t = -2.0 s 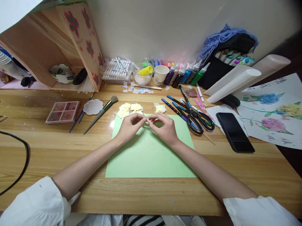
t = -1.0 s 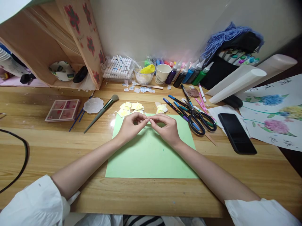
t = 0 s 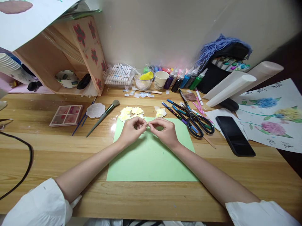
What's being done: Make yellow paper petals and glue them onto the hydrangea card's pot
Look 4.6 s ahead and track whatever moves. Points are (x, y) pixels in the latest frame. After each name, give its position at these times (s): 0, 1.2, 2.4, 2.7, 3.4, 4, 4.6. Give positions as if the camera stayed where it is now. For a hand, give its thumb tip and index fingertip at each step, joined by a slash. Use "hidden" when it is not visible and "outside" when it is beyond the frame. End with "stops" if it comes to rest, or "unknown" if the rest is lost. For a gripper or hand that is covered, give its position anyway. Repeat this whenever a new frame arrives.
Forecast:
small yellow paper square: (148, 125) (147, 121) (157, 112) (157, 110) hidden hidden hidden
left hand: (147, 125)/(146, 126) (144, 124)/(143, 125) (142, 120)/(143, 117) (137, 117)/(140, 114) (144, 122)/(148, 120) (145, 120)/(145, 119) (146, 121)/(144, 118)
right hand: (150, 125)/(147, 125) (151, 123)/(151, 124) (160, 117)/(155, 116) (164, 119)/(153, 116) (153, 119)/(151, 115) (154, 119)/(154, 121) (150, 123)/(150, 124)

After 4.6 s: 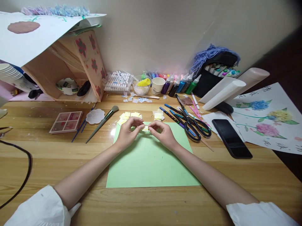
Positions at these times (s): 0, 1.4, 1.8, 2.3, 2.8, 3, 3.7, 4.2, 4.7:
left hand: (144, 126)/(143, 123) (145, 131)/(145, 131) stops

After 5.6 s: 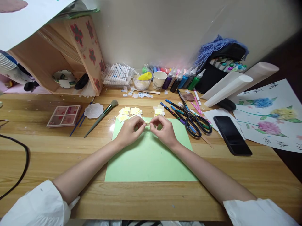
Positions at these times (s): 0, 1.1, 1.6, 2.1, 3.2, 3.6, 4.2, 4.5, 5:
small yellow paper square: (148, 126) (149, 125) (149, 124) hidden (155, 118) stops
left hand: (145, 125)/(144, 128) (144, 123)/(144, 126) (131, 116)/(132, 115) (136, 121)/(134, 119) (133, 114)/(132, 113) (137, 117)/(137, 114) (145, 124)/(144, 125) (146, 126)/(147, 126) (145, 126)/(146, 127)
right hand: (151, 125)/(152, 125) (157, 115)/(155, 108) (153, 121)/(151, 124) (154, 120)/(150, 121) unknown

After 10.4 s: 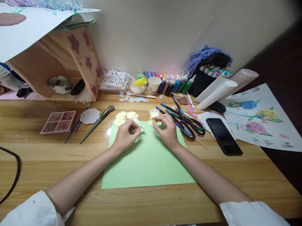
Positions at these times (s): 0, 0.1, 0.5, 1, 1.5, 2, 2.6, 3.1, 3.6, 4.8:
small yellow paper square: (142, 131) (143, 131) (157, 117) (154, 115) hidden hidden hidden hidden hidden hidden
small yellow paper square: hidden hidden hidden hidden (136, 122) (138, 132) (137, 133) (139, 131) (141, 132) (146, 129)
left hand: (139, 129)/(139, 131) (140, 129)/(139, 131) (135, 124)/(132, 120) (131, 124)/(132, 126) (134, 123)/(134, 124) (138, 130)/(139, 130) (133, 131)/(133, 133) (136, 130)/(137, 131) (136, 131)/(137, 132) (145, 130)/(145, 133)
right hand: (154, 122)/(152, 120) (146, 131)/(146, 126) (159, 120)/(159, 114) (156, 123)/(154, 120) (153, 125)/(150, 123) (146, 132)/(144, 133) (146, 131)/(145, 133) (146, 135)/(144, 136) (146, 133)/(144, 132) (147, 130)/(146, 129)

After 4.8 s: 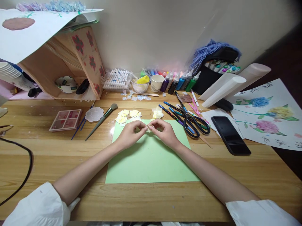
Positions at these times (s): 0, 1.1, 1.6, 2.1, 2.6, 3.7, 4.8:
small yellow paper square: (148, 127) (147, 129) (147, 129) (147, 130) (147, 130) (147, 127) (153, 121)
left hand: (147, 128)/(147, 131) (147, 127)/(146, 131) (146, 129)/(145, 131) (146, 130)/(145, 131) (145, 129)/(145, 131) (143, 128)/(143, 129) (136, 126)/(135, 129)
right hand: (149, 127)/(149, 127) (148, 128)/(148, 127) (149, 128)/(151, 125) (148, 130)/(147, 130) (149, 128)/(148, 130) (156, 121)/(157, 124) (157, 124)/(153, 119)

